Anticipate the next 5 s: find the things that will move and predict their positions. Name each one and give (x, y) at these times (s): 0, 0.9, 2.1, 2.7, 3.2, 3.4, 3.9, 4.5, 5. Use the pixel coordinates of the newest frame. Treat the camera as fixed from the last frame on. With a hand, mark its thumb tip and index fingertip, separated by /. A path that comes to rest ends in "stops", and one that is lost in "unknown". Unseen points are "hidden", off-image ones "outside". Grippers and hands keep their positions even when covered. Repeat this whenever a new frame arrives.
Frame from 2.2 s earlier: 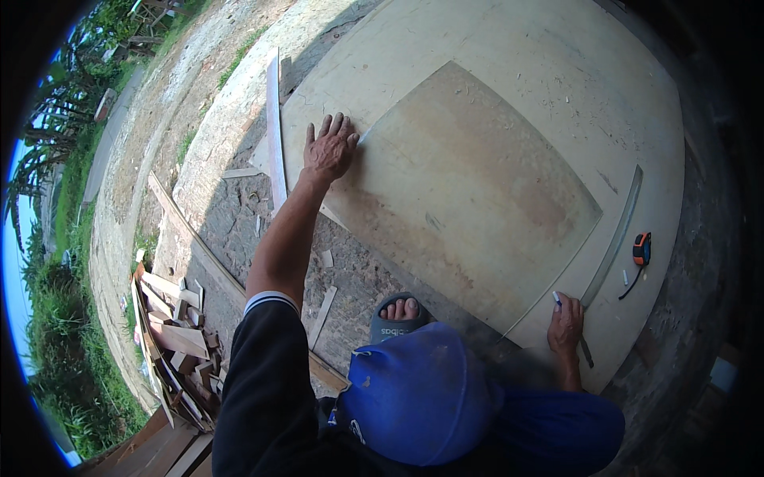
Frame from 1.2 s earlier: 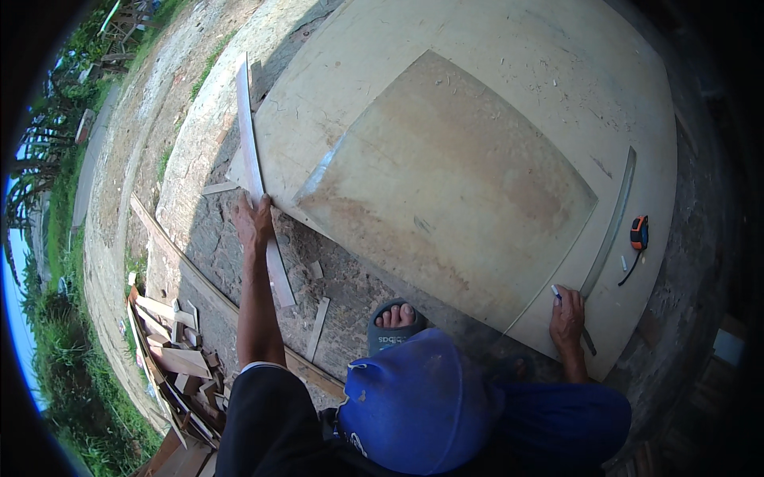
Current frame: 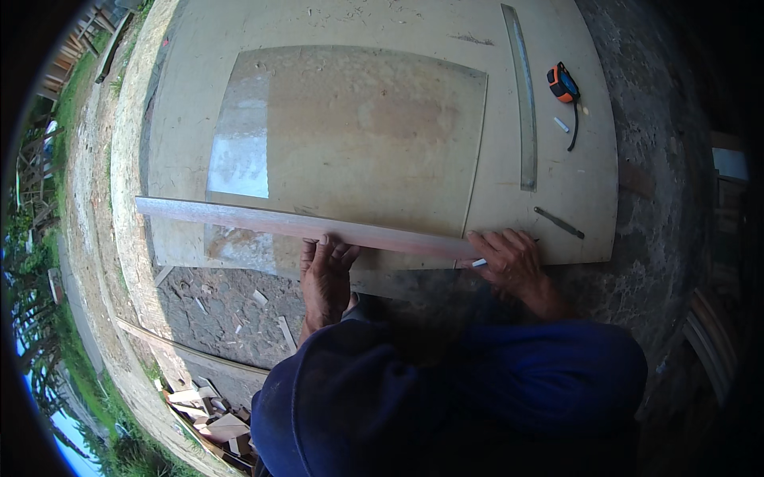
long pinkish straightedge: (313, 228) (320, 210) (319, 204) (330, 205) (308, 203) (308, 203) (308, 202) (306, 202) (328, 204)
left hand: (322, 240)/(320, 228) (260, 217)/(261, 220) (258, 197)/(225, 196) unknown
right hand: (471, 264)/(474, 235) (476, 247)/(478, 221) (474, 248)/(477, 221) (471, 249)/(471, 222) stops

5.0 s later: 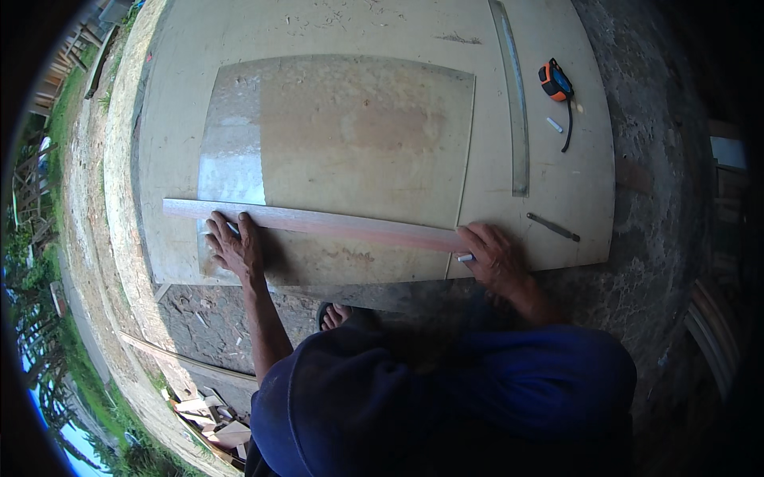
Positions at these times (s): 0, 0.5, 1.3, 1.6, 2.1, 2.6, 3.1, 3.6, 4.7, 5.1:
long pinkish straightedge: (313, 222) (310, 222) (326, 226) (330, 224) (324, 223) (321, 217) (318, 221) (318, 218) (287, 209) (281, 206)
blue and white marker pen: (468, 258) (463, 255) (555, 170) (556, 179) (558, 188) (558, 188) (558, 188) (558, 188) hidden hidden
metal glass cutter: (554, 227) (554, 227) (554, 227) (554, 227) (549, 219) (494, 213) (500, 232) (493, 249) (268, 198) (216, 188)
left hand: (243, 214)/(213, 214) (255, 217)/(219, 214) (294, 229)/(236, 213) (297, 227)/(237, 209) (300, 226)/(233, 209) (307, 221)/(237, 203) (303, 224)/(235, 207) (305, 225)/(234, 207) (321, 216)/(250, 202) (322, 216)/(252, 200)
right hand: (463, 257)/(460, 229) (461, 258)/(458, 230) (552, 177)/(551, 162) (556, 185)/(557, 169) (559, 234)/(556, 215) (477, 211)/(478, 200) (474, 228)/(479, 218) (473, 239)/(465, 230) (259, 200)/(262, 192) (206, 196)/(213, 188)

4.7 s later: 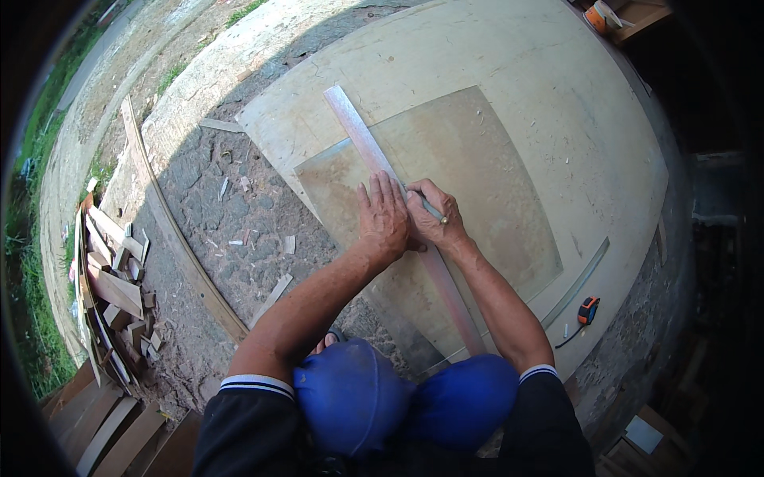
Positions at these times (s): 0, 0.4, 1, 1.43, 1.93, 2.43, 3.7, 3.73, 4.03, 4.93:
metal glass cutter: (430, 207) (400, 147) (474, 290) (449, 208) (401, 151) (396, 158) (387, 146) (387, 145) (383, 137) (385, 137)
right hand: (412, 195)/(413, 190) (378, 136)/(381, 135) (458, 279)/(456, 273) (434, 196)/(431, 190) (379, 136)/(379, 134) (378, 141)/(379, 136) (372, 136)/(374, 136) stops

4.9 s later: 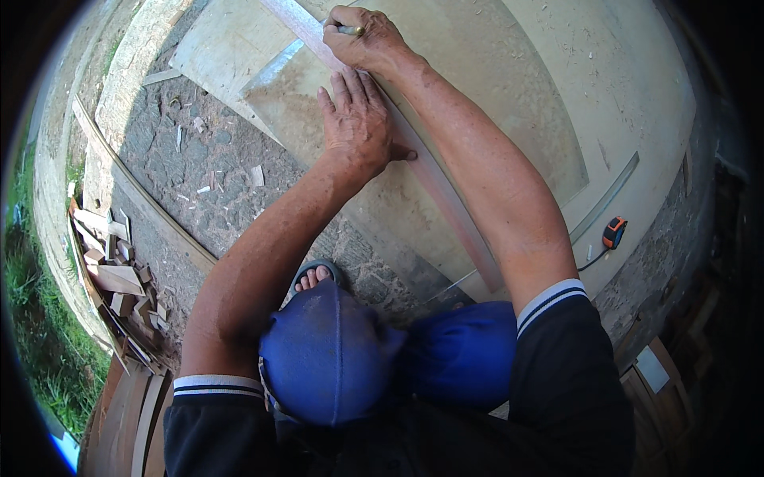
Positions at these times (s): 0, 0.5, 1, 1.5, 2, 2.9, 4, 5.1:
long pinkish straightedge: (394, 123) (405, 143) (415, 149) (416, 153) (421, 160) (568, 123) (605, 197) (605, 197)
metal glass cutter: (346, 30) (416, 112) (489, 230) (510, 279) (514, 274) (541, 205) (485, 272) (451, 277)
large glass sheet: (430, 110) (430, 110) (430, 110) (430, 110) (430, 110) (431, 116) (411, 127) (381, 134)
left hand: (408, 151)/(359, 71) (401, 149)/(357, 72) (395, 146)/(351, 72) (393, 145)/(350, 69) (400, 148)/(352, 69) (336, 177)/(337, 180) (318, 189)/(321, 193) (290, 223)/(302, 210)
right hand: (328, 31)/(326, 28) (392, 105)/(394, 99) (472, 219)/(468, 211) (496, 267)/(494, 258) (497, 261)/(499, 252) (539, 214)/(554, 207) (477, 276)/(467, 278) (435, 281)/(437, 288)

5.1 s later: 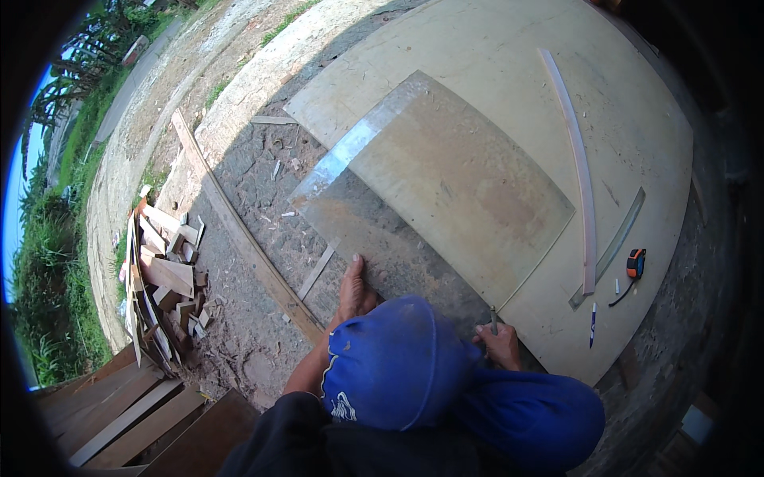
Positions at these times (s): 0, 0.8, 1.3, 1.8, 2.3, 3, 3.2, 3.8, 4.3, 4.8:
metal glass cutter: (493, 322) (484, 323) (479, 321) (475, 321) (518, 235) (532, 179) stops
large glass sheet: (436, 200) (438, 205) (436, 208) (434, 209) (427, 207) (424, 204) (424, 206) (421, 205) (422, 204) (446, 185)
left hand: (357, 256)/(367, 251) (336, 250)/(349, 248) (324, 242)/(338, 245) (319, 239)/(331, 242) (317, 243)/(332, 241) (320, 247)/(340, 250) (319, 249)/(341, 248) (319, 259)/(337, 264) (320, 260)/(342, 267) (310, 261)/(333, 267)
right hand: (478, 326)/(480, 335) (467, 327)/(467, 335) (459, 327)/(457, 331) (455, 327)/(453, 333) (514, 242)/(516, 227) (528, 180)/(532, 169) stops

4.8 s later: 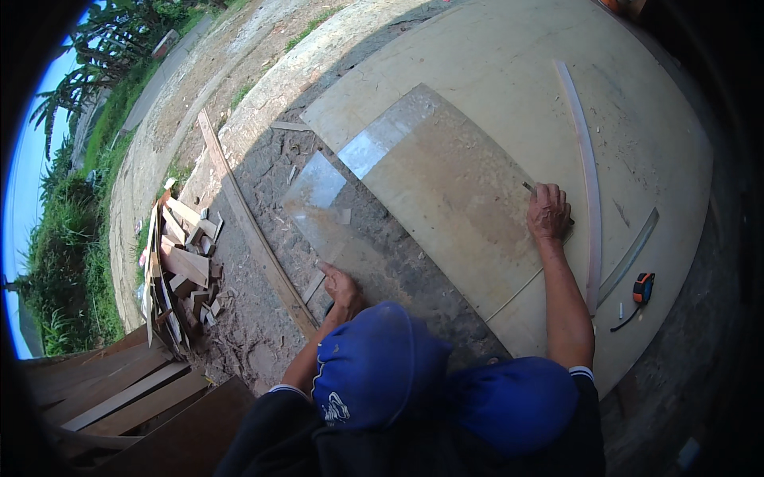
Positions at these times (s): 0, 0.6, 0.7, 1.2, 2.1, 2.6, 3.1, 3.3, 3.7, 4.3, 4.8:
long pinkish straightedge: (591, 176) (591, 176) (591, 176) (591, 176) (587, 180) (606, 161) stops
metal glass cutter: (536, 193) (549, 250) (545, 271) (555, 310) (564, 337) stops
large glass sheet: (451, 197) (461, 199) (461, 199) (461, 199) (461, 199) (461, 199) (464, 195) (460, 193) (456, 187) (461, 184) (461, 184)
wide glass offcut: (370, 256) (349, 205) (354, 200) (358, 193) (325, 196) (347, 213) (264, 215) (266, 213) (288, 215) (333, 193) (358, 202)
left hand: (315, 264)/(339, 270) (285, 204)/(309, 206) (285, 198)/(313, 198) (285, 185)/(315, 189) (267, 195)/(298, 191) (282, 199)/(311, 193) (220, 226)/(244, 208) (223, 222)/(249, 204) (243, 213)/(265, 203) (280, 192)/(307, 186) (303, 190)/(327, 186)
right hand: (532, 194)/(536, 187) (539, 249)/(547, 234) (540, 272)/(548, 258) (546, 313)/(550, 304) (574, 290)/(591, 277) (597, 237)/(609, 228) (432, 264)/(432, 258) (430, 262)/(431, 251) (429, 254)/(435, 234) (583, 288)/(599, 292) (596, 289)/(599, 286)

